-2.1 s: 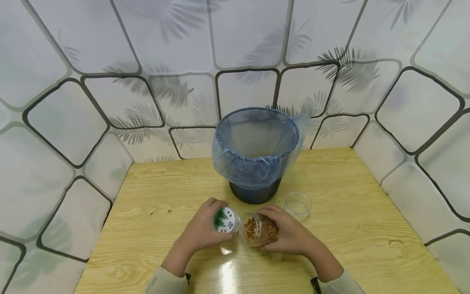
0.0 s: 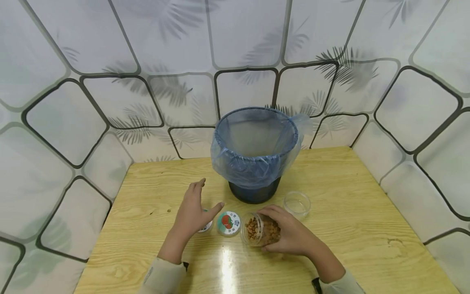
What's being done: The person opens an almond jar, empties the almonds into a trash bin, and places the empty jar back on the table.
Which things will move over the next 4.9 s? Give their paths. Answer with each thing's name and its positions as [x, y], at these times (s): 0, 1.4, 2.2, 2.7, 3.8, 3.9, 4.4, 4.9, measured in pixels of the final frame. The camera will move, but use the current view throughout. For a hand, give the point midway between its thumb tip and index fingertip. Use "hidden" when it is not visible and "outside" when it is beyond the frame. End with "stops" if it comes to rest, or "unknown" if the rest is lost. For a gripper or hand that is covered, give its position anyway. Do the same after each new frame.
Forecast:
clear plastic almond jar: [261, 229] [262, 229] [262, 229] [263, 228] [263, 229] [262, 229] [264, 227] [268, 220]
left hand: [214, 191] [223, 167] [230, 149] [234, 138] [254, 133] [256, 134] unknown
right hand: [258, 231] [258, 231] [259, 231] [260, 230] [259, 230] [259, 230] [260, 229] [265, 223]

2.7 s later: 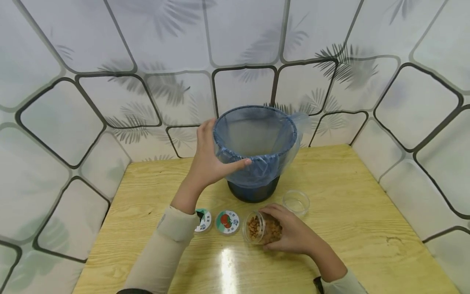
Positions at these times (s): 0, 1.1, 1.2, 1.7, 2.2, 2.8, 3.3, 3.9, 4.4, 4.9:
clear plastic almond jar: [262, 228] [262, 228] [261, 229] [263, 227] [267, 219] [272, 210] [279, 201] [288, 184] [293, 172] [299, 161]
left hand: [233, 138] [253, 132] [254, 133] unknown
right hand: [259, 229] [258, 230] [258, 230] [259, 229] [264, 222] [271, 214] [279, 204] [288, 189] [292, 176] [297, 166]

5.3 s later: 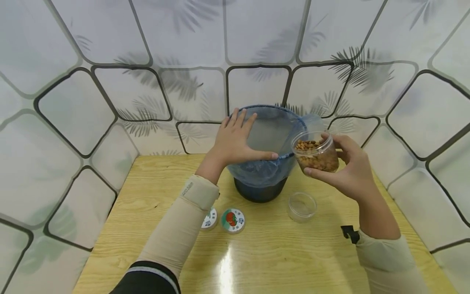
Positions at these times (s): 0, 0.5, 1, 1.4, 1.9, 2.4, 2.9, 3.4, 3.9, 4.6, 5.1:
clear plastic almond jar: [316, 153] [317, 141] [314, 134] [310, 126] [306, 122] [302, 120] stops
right hand: [314, 156] [315, 145] [314, 136] [308, 129] [303, 123] [301, 122] [305, 119] [306, 118] stops

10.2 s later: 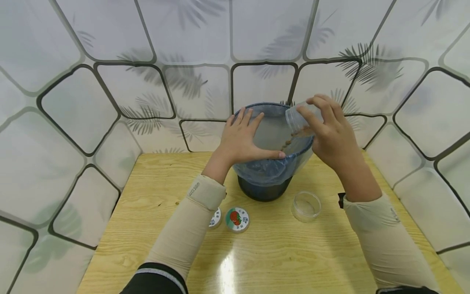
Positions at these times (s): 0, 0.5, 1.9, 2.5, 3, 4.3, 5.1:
clear plastic almond jar: [303, 118] [302, 118] [334, 115] [349, 132] [341, 152] [327, 177] [323, 179]
right hand: [313, 115] [310, 114] [340, 113] [347, 129] [340, 152] [327, 174] [322, 178]

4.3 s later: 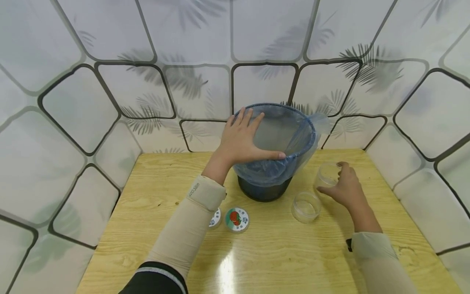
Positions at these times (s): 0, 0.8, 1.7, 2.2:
right hand: [327, 175] [322, 179] [322, 179] [319, 169]

